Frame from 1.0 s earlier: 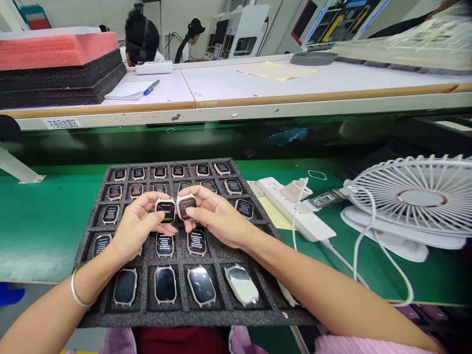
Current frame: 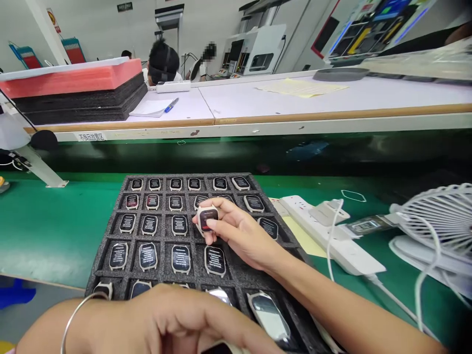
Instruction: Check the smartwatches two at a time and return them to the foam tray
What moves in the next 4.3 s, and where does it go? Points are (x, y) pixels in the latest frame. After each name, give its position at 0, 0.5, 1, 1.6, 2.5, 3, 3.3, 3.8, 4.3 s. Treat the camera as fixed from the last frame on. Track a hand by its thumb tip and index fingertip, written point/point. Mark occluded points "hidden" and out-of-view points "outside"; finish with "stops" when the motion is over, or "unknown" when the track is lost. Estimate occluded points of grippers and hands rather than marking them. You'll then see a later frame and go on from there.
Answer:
silver smartwatch: (220, 349) (189, 249) (178, 213) stops
silver smartwatch: (208, 219) (203, 217) (208, 214) (214, 211) (209, 215) stops
right hand: (204, 220)/(201, 208) (206, 232)/(197, 205) unknown

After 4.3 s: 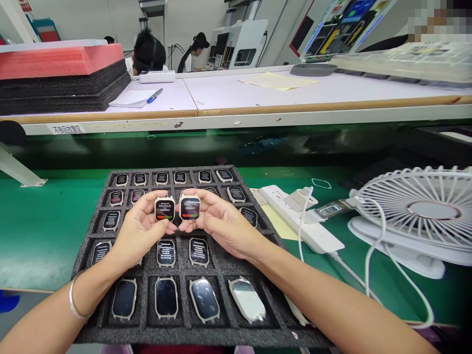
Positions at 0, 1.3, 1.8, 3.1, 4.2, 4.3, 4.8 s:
silver smartwatch: (164, 208) (171, 215) (168, 209) (166, 99) (165, 217) stops
silver smartwatch: (190, 207) (195, 210) (190, 207) (227, 82) (188, 214) stops
left hand: (175, 222)/(167, 195) (171, 217)/(173, 199) (167, 213)/(169, 195) (203, 107)/(173, 38) (174, 223)/(168, 204) (173, 221)/(169, 205) (171, 224)/(168, 201)
right hand: (191, 221)/(183, 195) (189, 218)/(187, 199) (191, 201)/(185, 194) (241, 95)/(228, 18) (188, 221)/(181, 203) (188, 218)/(182, 205) (189, 224)/(182, 203)

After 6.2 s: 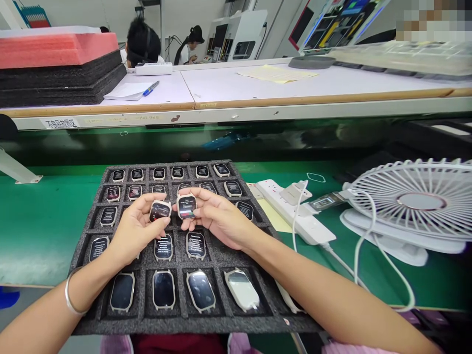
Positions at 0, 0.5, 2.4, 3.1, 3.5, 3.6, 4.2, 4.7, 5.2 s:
silver smartwatch: (159, 211) (184, 222) (225, 223) (225, 223) (225, 223) (225, 223) hidden hidden hidden
silver smartwatch: (187, 206) (209, 199) (254, 217) stops
black foam tray: (181, 233) (181, 233) (178, 216) (183, 217) stops
silver smartwatch: (96, 271) (96, 271) (96, 271) (108, 263) (107, 209) (126, 190) (157, 190) stops
silver smartwatch: (122, 290) (122, 290) (122, 290) (132, 268) (130, 274) (153, 254) (171, 192) stops
left hand: (171, 220)/(165, 198) (194, 242)/(187, 215) (78, 260)/(87, 238) (106, 270)/(105, 259) (116, 220)/(112, 200) (138, 201)/(131, 181) (162, 194)/(160, 182) stops
right hand: (188, 213)/(180, 195) (209, 221)/(200, 188) (313, 257)/(306, 226) (117, 271)/(137, 249) (133, 279)/(134, 266) (149, 262)/(148, 254) (179, 197)/(164, 182) stops

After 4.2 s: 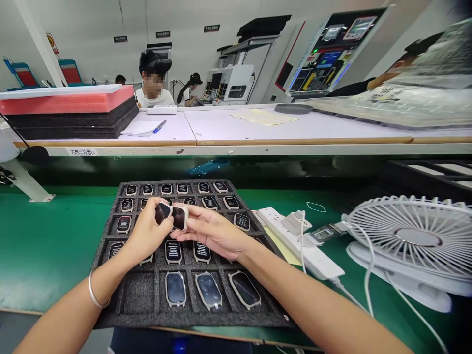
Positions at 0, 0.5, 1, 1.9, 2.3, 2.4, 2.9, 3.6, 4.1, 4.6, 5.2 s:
silver smartwatch: (179, 217) (181, 217) (182, 218) (185, 221) (185, 220) (185, 221) (185, 221) (185, 221) (185, 221) (192, 212) (193, 214)
left hand: (169, 218)/(167, 206) (172, 217)/(166, 205) (171, 218)/(166, 205) (172, 220)/(168, 207) (172, 219)/(168, 207) (173, 219)/(168, 207) (173, 220)/(168, 207) (174, 220)/(169, 207) (175, 220)/(169, 208) (169, 203)/(169, 202) (175, 217)/(172, 203)
right hand: (186, 222)/(172, 207) (188, 221)/(175, 207) (188, 223)/(175, 207) (191, 227)/(175, 209) (191, 227)/(175, 209) (191, 226)/(176, 209) (191, 226)/(176, 209) (191, 227)/(176, 210) (191, 227)/(176, 210) (193, 207)/(185, 199) (190, 220)/(186, 204)

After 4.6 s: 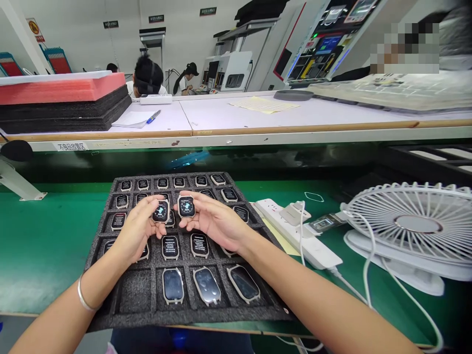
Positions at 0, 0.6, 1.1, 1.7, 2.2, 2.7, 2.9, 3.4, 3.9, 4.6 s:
silver smartwatch: (160, 210) (166, 212) (167, 214) (166, 211) (169, 215) (168, 215) (168, 215) (166, 210) (192, 322) (160, 203)
silver smartwatch: (187, 206) (187, 209) (187, 211) (189, 209) (192, 211) (192, 211) (191, 211) (190, 209) (197, 242) (198, 195)
left hand: (163, 198)/(163, 197) (170, 212)/(166, 198) (172, 217)/(166, 204) (172, 219)/(165, 201) (168, 211)/(168, 203) (169, 214)/(167, 204) (170, 213)/(167, 202) (174, 216)/(168, 196) unknown
right hand: (188, 201)/(180, 193) (185, 215)/(181, 199) (183, 218)/(180, 200) (186, 220)/(182, 196) (186, 209)/(185, 201) (186, 215)/(184, 201) (186, 214)/(183, 201) (186, 217)/(183, 198) (209, 279)/(193, 223) (199, 198)/(194, 183)

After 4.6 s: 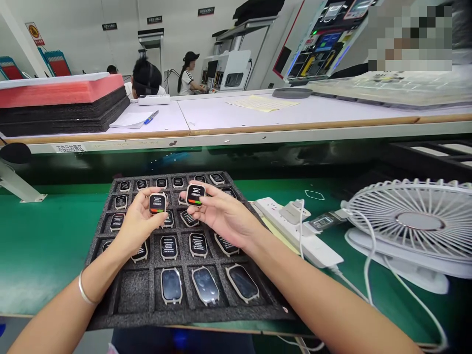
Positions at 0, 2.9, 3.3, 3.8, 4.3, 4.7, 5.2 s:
silver smartwatch: (157, 204) (149, 224) (163, 223) (163, 230) (164, 212) (169, 214) (168, 213)
silver smartwatch: (195, 195) (191, 205) (194, 207) (198, 198) (186, 207) (188, 206) (191, 208)
left hand: (171, 214)/(160, 191) (157, 233)/(160, 216) (183, 231)/(179, 209) (181, 243)/(182, 220) (175, 224)/(169, 199) (174, 223)/(172, 195) (171, 215)/(170, 196)
right hand: (195, 198)/(192, 183) (191, 213)/(185, 194) (199, 215)/(188, 193) (209, 203)/(194, 186) (187, 217)/(181, 195) (188, 218)/(183, 194) (187, 211)/(184, 196)

